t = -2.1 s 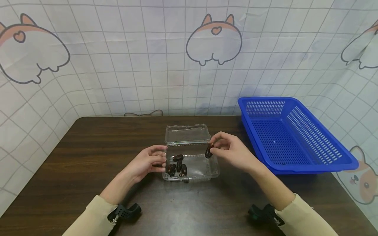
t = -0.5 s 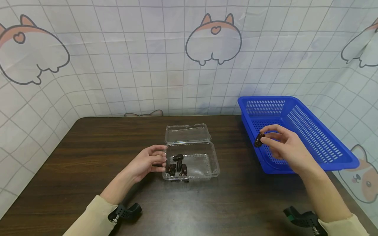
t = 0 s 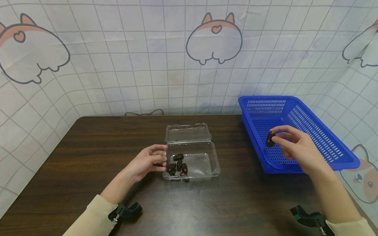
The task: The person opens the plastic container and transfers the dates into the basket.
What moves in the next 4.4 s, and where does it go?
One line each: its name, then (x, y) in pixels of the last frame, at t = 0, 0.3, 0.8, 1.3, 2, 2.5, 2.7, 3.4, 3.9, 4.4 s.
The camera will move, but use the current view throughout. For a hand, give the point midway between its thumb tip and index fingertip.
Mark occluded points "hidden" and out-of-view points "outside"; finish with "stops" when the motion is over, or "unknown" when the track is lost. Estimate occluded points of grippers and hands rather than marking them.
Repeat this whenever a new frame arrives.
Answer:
dark brown date: (270, 139) (273, 140) (295, 151) stops
right hand: (267, 135) (271, 136) (273, 138) (265, 136) (236, 136) (219, 139) (211, 142) (191, 152) (184, 158) (184, 165)

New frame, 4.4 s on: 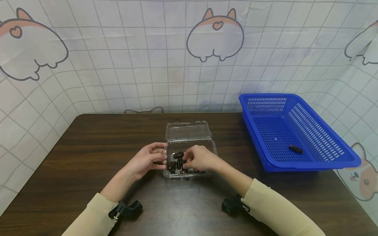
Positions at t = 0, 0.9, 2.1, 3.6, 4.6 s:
dark brown date: (185, 167) (184, 164) (191, 155) (238, 138) (276, 138)
right hand: (184, 163) (182, 163) (189, 152) (235, 135) (272, 135)

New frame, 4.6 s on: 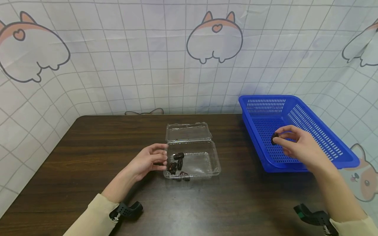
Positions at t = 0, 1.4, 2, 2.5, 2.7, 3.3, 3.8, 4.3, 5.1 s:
dark brown date: (275, 138) (307, 158) stops
dark brown date: (173, 167) (173, 167) (173, 167) (173, 167) (173, 167) (173, 167) (173, 167) (175, 165) (180, 158)
right hand: (271, 136) (235, 135) (211, 142) (193, 152) (187, 155) (177, 161) (174, 164) (174, 164) (179, 158)

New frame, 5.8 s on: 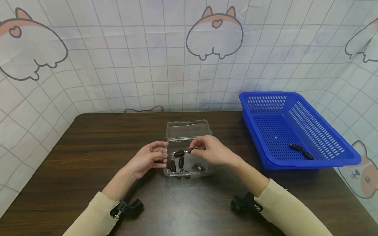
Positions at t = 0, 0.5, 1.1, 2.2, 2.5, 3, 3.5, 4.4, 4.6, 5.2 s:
dark brown date: (193, 149) (202, 145) (212, 141) (246, 132) (258, 130) (269, 131) (275, 141) hidden hidden hidden
right hand: (190, 150) (199, 146) (209, 142) (244, 132) (254, 130) (266, 132) (272, 134) (257, 130) (247, 129) (221, 137)

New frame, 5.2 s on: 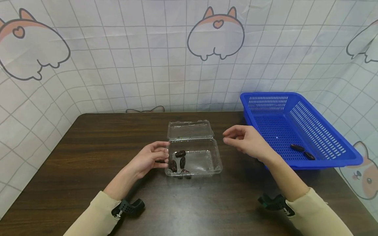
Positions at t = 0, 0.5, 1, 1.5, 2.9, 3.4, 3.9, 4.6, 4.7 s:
dark brown date: (180, 153) (180, 153) (180, 153) (180, 153) (178, 159) (177, 160) (182, 155) (197, 150) (199, 149)
right hand: (222, 138) (203, 146) (189, 150) (183, 152) (178, 160) (178, 158) (184, 154) (198, 150) (200, 148)

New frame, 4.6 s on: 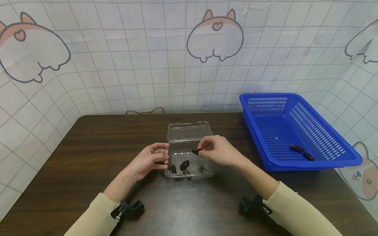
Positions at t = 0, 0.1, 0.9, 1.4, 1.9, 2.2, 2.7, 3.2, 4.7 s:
dark brown date: (197, 151) (199, 150) (224, 140) (242, 135) (255, 133) (262, 134) (270, 141) hidden hidden
right hand: (198, 151) (200, 149) (224, 140) (240, 136) (255, 133) (261, 134) (268, 135) (264, 135) (198, 146)

